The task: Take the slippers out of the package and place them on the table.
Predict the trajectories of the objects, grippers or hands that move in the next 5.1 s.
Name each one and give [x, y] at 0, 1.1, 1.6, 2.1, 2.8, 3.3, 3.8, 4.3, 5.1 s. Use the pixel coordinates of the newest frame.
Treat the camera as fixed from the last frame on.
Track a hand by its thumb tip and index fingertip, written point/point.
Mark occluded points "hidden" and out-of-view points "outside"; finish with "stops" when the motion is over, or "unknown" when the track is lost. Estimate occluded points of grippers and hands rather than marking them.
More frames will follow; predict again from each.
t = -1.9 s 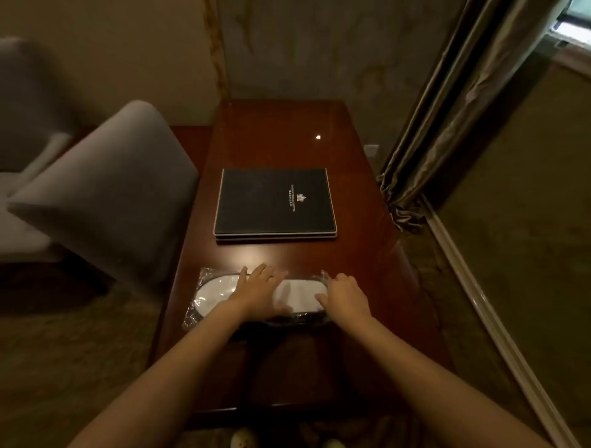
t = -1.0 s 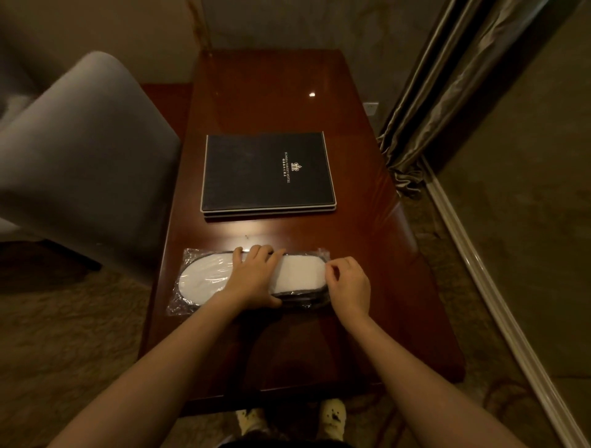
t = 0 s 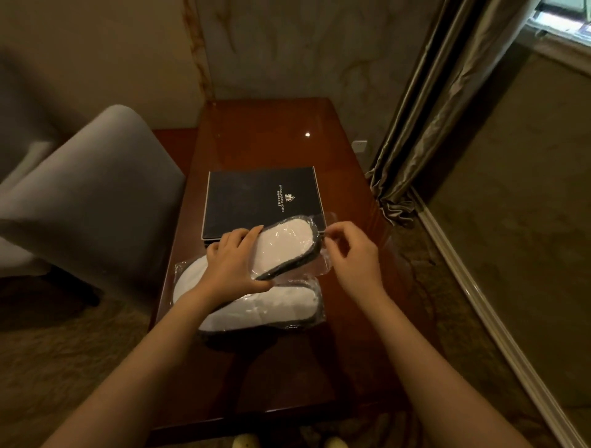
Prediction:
white slipper with dark trim: [254, 257] [286, 281] [319, 274] [380, 223] [297, 202] stops
stacked pair of white slippers: [254, 309] [254, 309] [254, 309] [254, 309] [254, 309] [254, 309] [254, 309] [260, 296] [266, 280]
clear plastic bag: [256, 258] [279, 282] [305, 277] [287, 255] [272, 248] [264, 242] [252, 246] stops
clear plastic bag: [257, 311] [257, 311] [257, 311] [257, 311] [257, 311] [257, 311] [257, 311] [259, 297] [272, 280]
left hand: [275, 282]/[259, 224] [294, 313]/[290, 250] [307, 314]/[301, 252] [283, 289]/[293, 257] [284, 276]/[295, 258] [267, 255]/[263, 231] [287, 335]/[284, 276] [308, 312]/[292, 253] [303, 296]/[280, 235]
right hand: [328, 237]/[325, 230] [331, 256]/[329, 253] [341, 251]/[338, 246] [408, 208]/[403, 204] [329, 214]/[329, 213] [337, 255]/[339, 248] [308, 297]/[315, 289] [329, 264]/[326, 263] [355, 267]/[353, 263]

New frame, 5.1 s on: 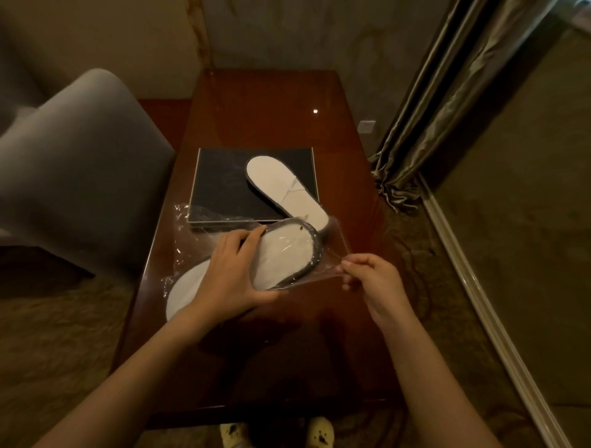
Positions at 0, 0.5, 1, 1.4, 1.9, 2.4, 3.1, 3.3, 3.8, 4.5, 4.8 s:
white slipper with dark trim: [287, 191] [287, 191] [287, 191] [287, 191] [287, 191] [287, 191] [287, 191] [287, 191] [286, 196] [293, 179] [249, 137]
stacked pair of white slippers: [245, 272] [243, 284] [255, 285] [268, 285] [285, 261] [310, 260] [328, 185] [340, 174] [339, 179] [351, 169] [314, 126]
clear plastic bag: [253, 272] [247, 283] [255, 283] [255, 285] [259, 265] [257, 267] [251, 278] [248, 292] [260, 305] stops
left hand: [283, 293]/[262, 225] [291, 311]/[275, 238] [283, 318]/[269, 236] [288, 323]/[278, 238] [281, 302]/[265, 220] [284, 294]/[272, 213] [277, 292]/[257, 237] [279, 251]/[262, 239] [287, 200]/[271, 207] [291, 177]/[276, 177] [252, 139]/[237, 135]
right hand: [343, 264]/[341, 259] [310, 249]/[316, 234] [312, 250]/[313, 240] [307, 266]/[312, 259] [296, 240]/[293, 232] [304, 251]/[314, 242] [335, 178]/[343, 180] [347, 170]/[353, 175] [347, 175]/[349, 180] [361, 165]/[361, 171] [327, 119]/[324, 127]

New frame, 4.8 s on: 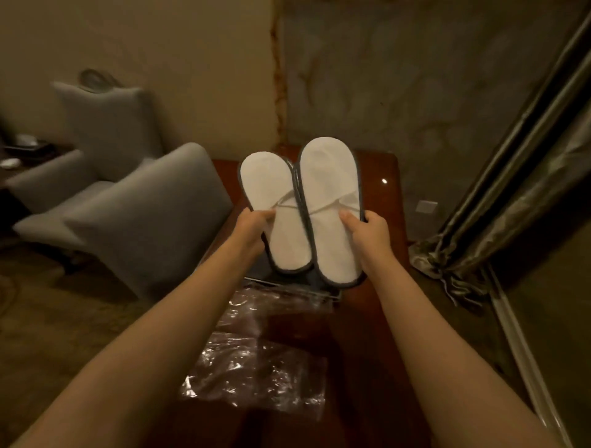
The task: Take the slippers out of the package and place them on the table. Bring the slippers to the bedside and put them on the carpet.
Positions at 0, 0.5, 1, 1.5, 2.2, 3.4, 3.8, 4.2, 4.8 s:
white slipper with dark trim: [275, 212] outside outside outside outside outside outside outside outside
stacked pair of white slippers: [332, 212] [113, 238] outside outside outside outside outside outside outside
left hand: [276, 215]/[267, 208] [8, 281]/[5, 275] outside outside outside outside outside outside outside
right hand: [341, 209]/[340, 214] [105, 236]/[118, 240] outside outside outside outside outside outside outside

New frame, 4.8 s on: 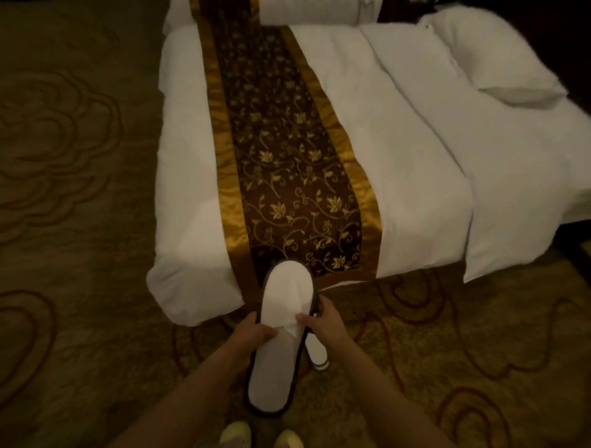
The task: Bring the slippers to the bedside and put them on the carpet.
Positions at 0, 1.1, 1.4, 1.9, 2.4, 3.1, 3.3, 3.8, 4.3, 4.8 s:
white slipper with dark trim: [281, 336] outside outside outside outside outside outside outside outside outside
left hand: [277, 330]/[268, 316] outside outside outside outside outside outside outside outside outside
right hand: [295, 316]/[314, 296] outside outside outside outside outside outside outside outside outside

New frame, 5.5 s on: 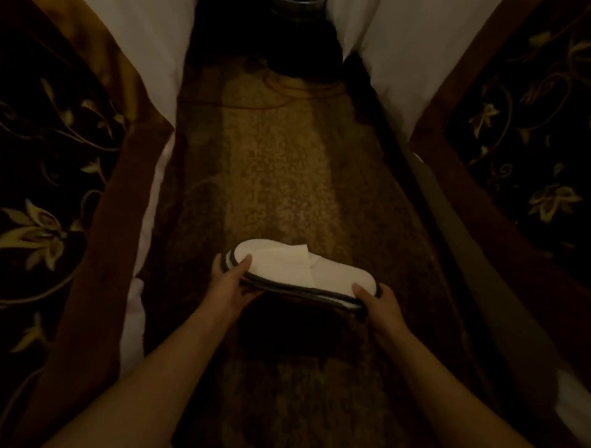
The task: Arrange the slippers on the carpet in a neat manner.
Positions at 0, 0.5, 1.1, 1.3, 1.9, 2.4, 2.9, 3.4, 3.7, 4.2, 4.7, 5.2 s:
white slipper with dark trim: [303, 270] [299, 252] [295, 256] stops
white slipper with dark trim: [301, 292] [283, 331] [300, 326] [314, 317] [302, 341] [304, 343] [304, 343] [303, 341] [304, 342] [307, 339] [320, 355] [320, 355]
left hand: [251, 256]/[232, 250] [234, 314]/[235, 299] [247, 317]/[249, 309] [262, 296]/[257, 309] [255, 332]/[236, 320] [253, 302]/[240, 297] [257, 278]/[252, 252] [268, 316]/[246, 287] [271, 347]/[251, 310] [263, 338]/[248, 313] [384, 239]/[321, 262] unknown
right hand: [352, 285]/[366, 284] [350, 250]/[355, 250] [357, 344]/[342, 320] [360, 320]/[357, 309] [348, 327]/[373, 315] [357, 305]/[379, 298] [345, 273]/[348, 259] [354, 304]/[358, 290] [354, 322]/[363, 312] [362, 322]/[376, 313] outside unknown

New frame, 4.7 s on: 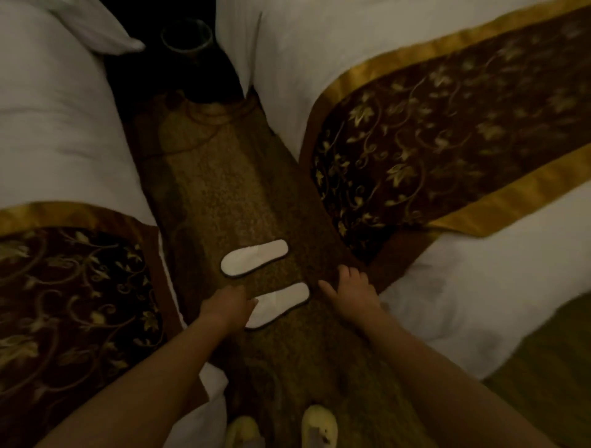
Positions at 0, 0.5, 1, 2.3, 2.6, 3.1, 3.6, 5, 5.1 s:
left hand: [256, 296]/[245, 303] [400, 351]/[357, 332] outside outside outside outside outside outside outside
right hand: [320, 279]/[339, 265] [586, 366]/outside unknown

